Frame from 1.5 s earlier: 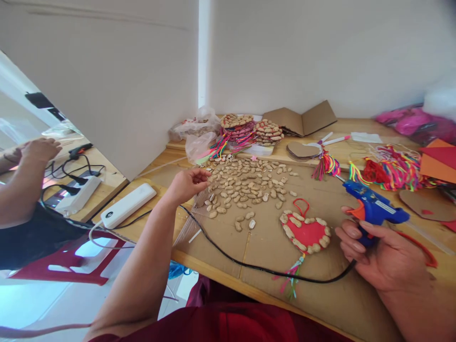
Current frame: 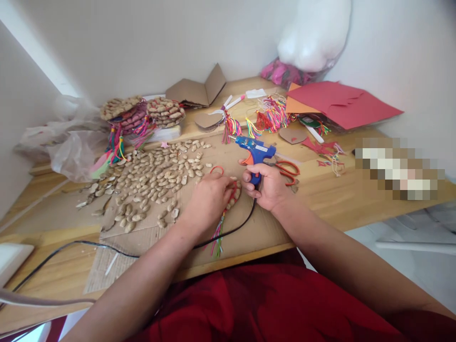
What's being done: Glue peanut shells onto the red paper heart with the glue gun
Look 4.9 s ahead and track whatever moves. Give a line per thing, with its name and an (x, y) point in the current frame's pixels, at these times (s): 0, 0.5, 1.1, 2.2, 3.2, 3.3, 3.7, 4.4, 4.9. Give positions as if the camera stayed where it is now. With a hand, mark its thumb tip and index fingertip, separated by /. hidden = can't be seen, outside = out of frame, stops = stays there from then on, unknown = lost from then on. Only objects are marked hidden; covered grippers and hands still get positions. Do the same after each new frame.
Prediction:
blue hot glue gun: (257, 153) (256, 153) (256, 153) (256, 152) (254, 145) (254, 143) (252, 145) stops
left hand: (230, 188)/(234, 188) (226, 186)/(233, 182) (230, 187)/(234, 186) (135, 167)/(142, 169) (151, 171)/(160, 168) (151, 171)/(160, 167) (147, 173)/(156, 167) (147, 171)/(157, 167) (123, 168)/(132, 169)
right hand: (248, 168)/(251, 169) (248, 167)/(252, 170) (247, 167)/(251, 168) (246, 170)/(244, 162) (240, 164)/(247, 164) (241, 163)/(248, 164) (239, 165)/(243, 160) stops

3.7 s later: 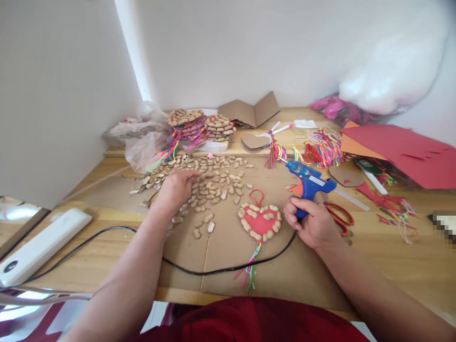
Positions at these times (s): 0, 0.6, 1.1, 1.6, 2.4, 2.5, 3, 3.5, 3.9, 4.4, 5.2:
tan peanut shell: hidden hidden hidden hidden (207, 157) (207, 156) (213, 163) (246, 209) (236, 225) (258, 211) (236, 234)
left hand: (192, 179)/(200, 175) (193, 177)/(200, 175) (176, 170)/(180, 172) (182, 166)/(195, 159) (202, 160)/(207, 162) (203, 161)/(208, 162) (216, 163)/(216, 159) (245, 212)/(247, 209) (227, 227)/(235, 224) (254, 213)/(255, 214) (232, 235)/(233, 234)

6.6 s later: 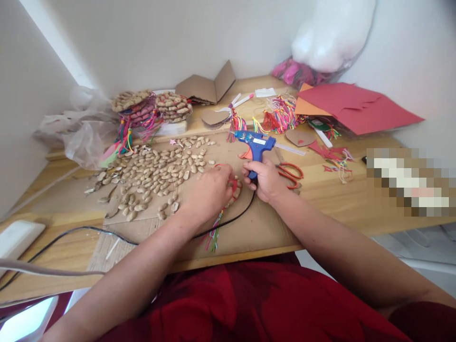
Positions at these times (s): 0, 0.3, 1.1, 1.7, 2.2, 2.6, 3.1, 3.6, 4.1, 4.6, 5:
left hand: (228, 184)/(230, 182) (227, 183)/(230, 183) (222, 186)/(231, 183) (224, 187)/(225, 188) (218, 182)/(220, 182) (193, 172)/(195, 178) (183, 187)/(186, 185) (192, 194)/(195, 195) (199, 197)/(204, 200) (220, 190)/(220, 190) (230, 185)/(224, 185)

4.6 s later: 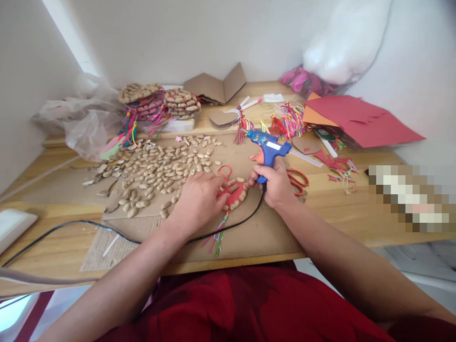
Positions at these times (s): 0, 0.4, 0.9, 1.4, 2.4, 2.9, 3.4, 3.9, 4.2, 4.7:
left hand: (226, 192)/(226, 191) (237, 188)/(230, 187) (235, 188)/(229, 187) (221, 182)/(218, 184) (193, 213)/(201, 211) (197, 214)/(202, 210) (198, 211)/(204, 204) (200, 209)/(207, 201) (197, 213)/(200, 207) (198, 209)/(208, 213)
right hand: (254, 166)/(261, 163) (253, 167)/(258, 164) (251, 168)/(251, 161) (252, 167)/(253, 162) (256, 165)/(256, 158) (256, 166)/(255, 158) (255, 166)/(255, 160) (254, 167)/(259, 164) (255, 167)/(254, 160) (255, 167)/(253, 159)

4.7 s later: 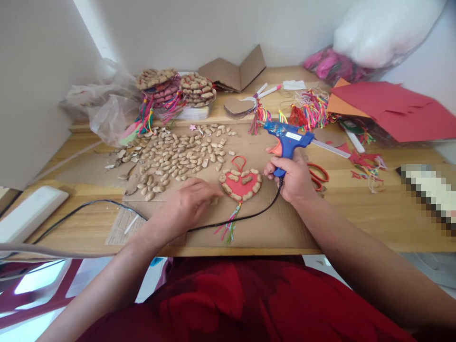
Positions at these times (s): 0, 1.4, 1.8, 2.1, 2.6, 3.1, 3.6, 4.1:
left hand: (212, 197)/(221, 202) (214, 201)/(221, 200) (211, 192)/(213, 193) (195, 157)/(202, 155) (200, 150)/(211, 150) (187, 139)/(194, 138) (188, 137)/(194, 146) (186, 144)/(192, 139)

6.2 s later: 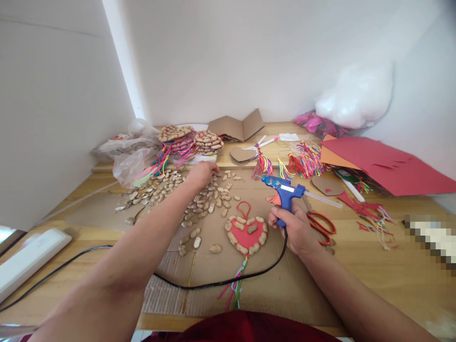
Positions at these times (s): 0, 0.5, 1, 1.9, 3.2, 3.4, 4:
left hand: (213, 172)/(218, 172) (214, 178)/(216, 176) (207, 179)/(217, 181) (216, 183)/(216, 182) (206, 179)/(210, 174) (210, 181)/(214, 175) (212, 192)/(217, 190)

